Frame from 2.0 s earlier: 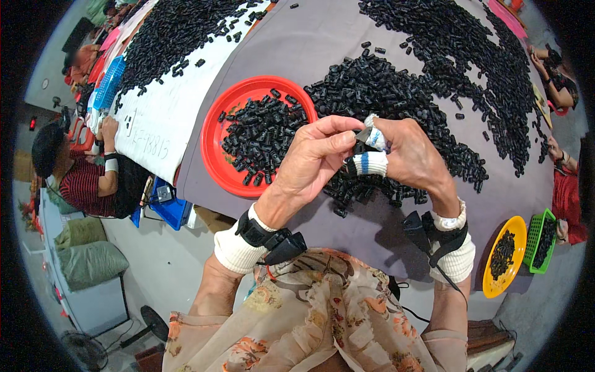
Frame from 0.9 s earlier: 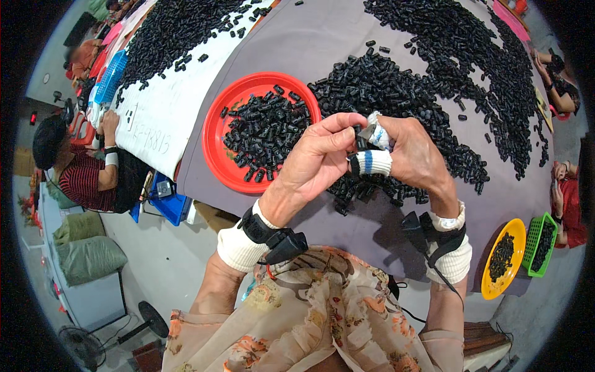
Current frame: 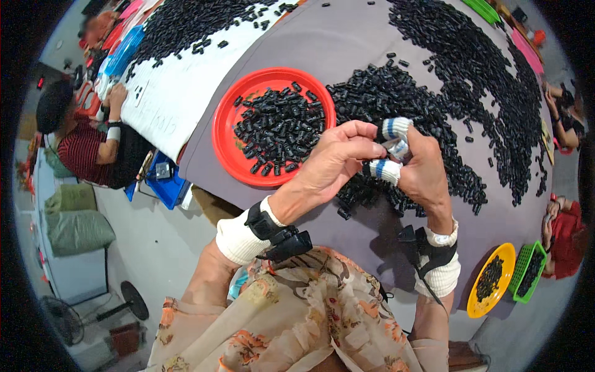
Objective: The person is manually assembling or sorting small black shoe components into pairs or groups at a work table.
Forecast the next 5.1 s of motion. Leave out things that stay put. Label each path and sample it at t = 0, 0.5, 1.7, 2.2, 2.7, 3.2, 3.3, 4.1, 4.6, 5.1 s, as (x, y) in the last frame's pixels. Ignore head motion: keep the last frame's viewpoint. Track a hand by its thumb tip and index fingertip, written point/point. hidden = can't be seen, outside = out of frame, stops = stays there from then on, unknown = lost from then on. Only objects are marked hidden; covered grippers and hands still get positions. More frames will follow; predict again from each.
small cloth-wrapped trimming knife: (395, 148) (395, 138) (432, 158) (415, 136) (413, 103) (385, 122) (388, 125) (399, 135) (409, 140) (412, 152)
small black plastic component: hidden hidden (391, 146) (387, 129) (360, 116) (356, 123) (361, 126) (384, 138) (392, 147) (399, 155)
left hand: (373, 147)/(379, 131) (345, 136)/(347, 126) (386, 141)/(391, 133) (373, 120)/(385, 112) (345, 107)/(362, 96) (338, 112)/(354, 99) (345, 116)/(361, 102) (374, 126)/(387, 119) (384, 135)/(397, 127) (394, 142)/(404, 135)
right hand: (373, 165)/(381, 134) (373, 152)/(383, 127) (412, 167)/(418, 156) (384, 149)/(395, 138) (376, 126)/(397, 110) (351, 153)/(372, 126) (355, 155)/(376, 130) (370, 156)/(391, 145) (380, 164)/(405, 150) (387, 169)/(403, 159)

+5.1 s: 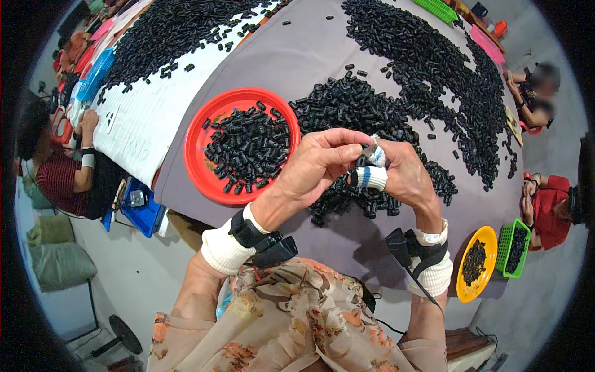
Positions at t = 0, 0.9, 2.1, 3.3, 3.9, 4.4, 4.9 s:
small cloth-wrapped trimming knife: (374, 154) (365, 151) (362, 150) (367, 145) (366, 149) (368, 141) (368, 144)
small black plastic component: (362, 159) (355, 155) (350, 154) (345, 150) (344, 147) (340, 141) (345, 143)
left hand: (356, 148)/(365, 140) (347, 146)/(356, 139) (343, 145)/(350, 136) (335, 142)/(344, 133) (339, 138)/(340, 129) (330, 132)/(340, 124) (336, 137)/(341, 125)
right hand: (352, 173)/(366, 162) (345, 172)/(362, 157) (342, 171)/(364, 157) (347, 165)/(361, 148) (346, 158)/(353, 134) (344, 160)/(361, 138) (344, 157)/(350, 128)

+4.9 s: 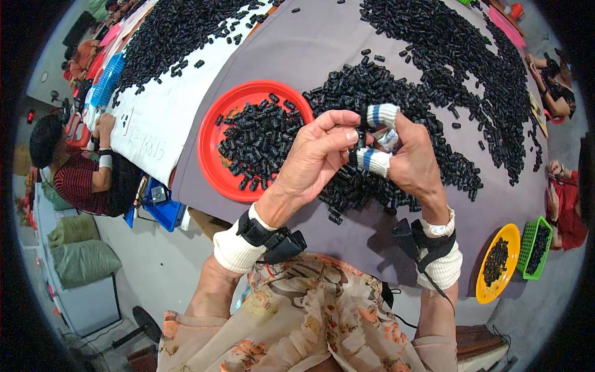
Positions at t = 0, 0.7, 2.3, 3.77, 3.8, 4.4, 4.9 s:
small cloth-wrapped trimming knife: (386, 139) (382, 139) (383, 132) (437, 138) (439, 140) (418, 148) (392, 134)
left hand: (350, 131)/(356, 117) (347, 134)/(354, 120) (342, 127)/(354, 113) (370, 163)/(370, 152) (378, 164)/(377, 153) (372, 151)/(368, 145) (364, 152)/(367, 143)
right hand: (359, 153)/(365, 121) (355, 155)/(364, 123) (354, 152)/(361, 117) (429, 150)/(426, 149) (431, 152)/(427, 151) (404, 161)/(405, 150) (375, 146)/(378, 139)

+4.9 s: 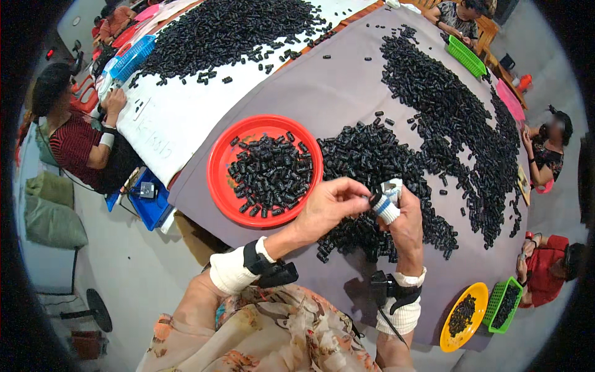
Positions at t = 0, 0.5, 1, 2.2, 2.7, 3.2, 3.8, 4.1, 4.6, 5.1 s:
small cloth-wrapped trimming knife: (390, 193) (390, 190) (388, 191) (373, 198) (381, 190) (373, 191) (372, 195) stops
small black plastic component: (373, 199) (365, 183) (368, 189) (365, 196) (363, 192) (362, 195) stops
left hand: (365, 204)/(369, 196) (356, 173)/(366, 171) (361, 180)/(372, 174) (364, 183)/(373, 181) (359, 180)/(370, 176) (355, 187)/(367, 178) (356, 188)/(367, 181) stops
right hand: (374, 200)/(377, 194) (364, 204)/(375, 193) (363, 205)/(374, 194) (356, 213)/(369, 203) (361, 206)/(372, 198) (354, 211)/(373, 198) (354, 211)/(367, 202) (356, 216)/(370, 207) (354, 216)/(372, 202) (356, 216)/(375, 204)

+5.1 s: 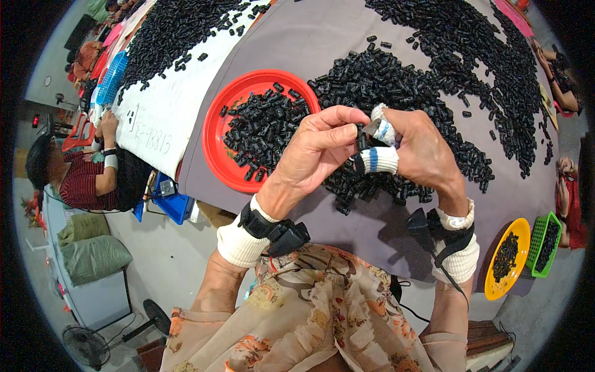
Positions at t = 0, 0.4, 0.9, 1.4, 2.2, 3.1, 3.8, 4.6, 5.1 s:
small cloth-wrapped trimming knife: (379, 130) (374, 130) (372, 137) (385, 127) (384, 125) (393, 116) (365, 118) (376, 122) (380, 123)
small black plastic component: (361, 137) (360, 140) (358, 137) (358, 134) (357, 127) (344, 122) (338, 122) (361, 132) (360, 132)
left hand: (351, 126)/(364, 115) (347, 129)/(358, 119) (347, 127)/(359, 116) (349, 128)/(355, 110) (350, 122)/(358, 106) (330, 118)/(345, 107) (324, 119)/(341, 105) (348, 125)/(355, 127) (352, 125)/(358, 132)
right hand: (359, 159)/(382, 139) (357, 163)/(379, 137) (356, 161)/(379, 145) (358, 153)/(365, 117) (354, 144)/(362, 111) (356, 142)/(371, 109) (341, 150)/(367, 127) (355, 144)/(365, 113) (354, 144)/(366, 112)

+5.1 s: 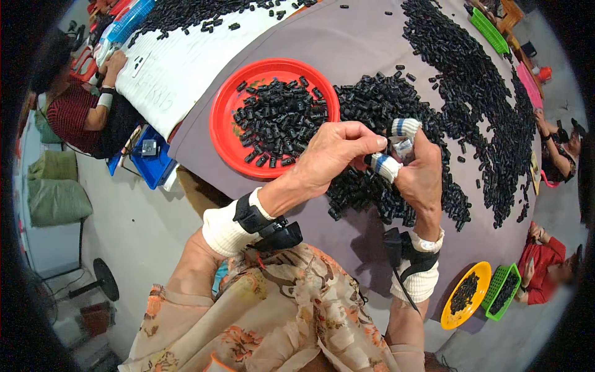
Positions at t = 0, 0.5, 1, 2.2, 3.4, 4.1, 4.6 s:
small cloth-wrapped trimming knife: (401, 147) (396, 147) (398, 146) (400, 141) (395, 155) (399, 155) (392, 165)
small black plastic component: (382, 149) (375, 146) (376, 143) (383, 143) (383, 156) (388, 160) (383, 165)
left hand: (379, 141)/(380, 148) (370, 139)/(373, 147) (366, 134)/(372, 139) (374, 131)/(389, 128) (380, 142)/(389, 140) (384, 145)/(392, 143) (385, 150)/(393, 148)
right hand: (373, 157)/(391, 133) (366, 156)/(383, 133) (367, 155)/(382, 130) (377, 162)/(392, 152) (374, 171)/(382, 164) (377, 176)/(394, 165) (375, 178)/(387, 173)

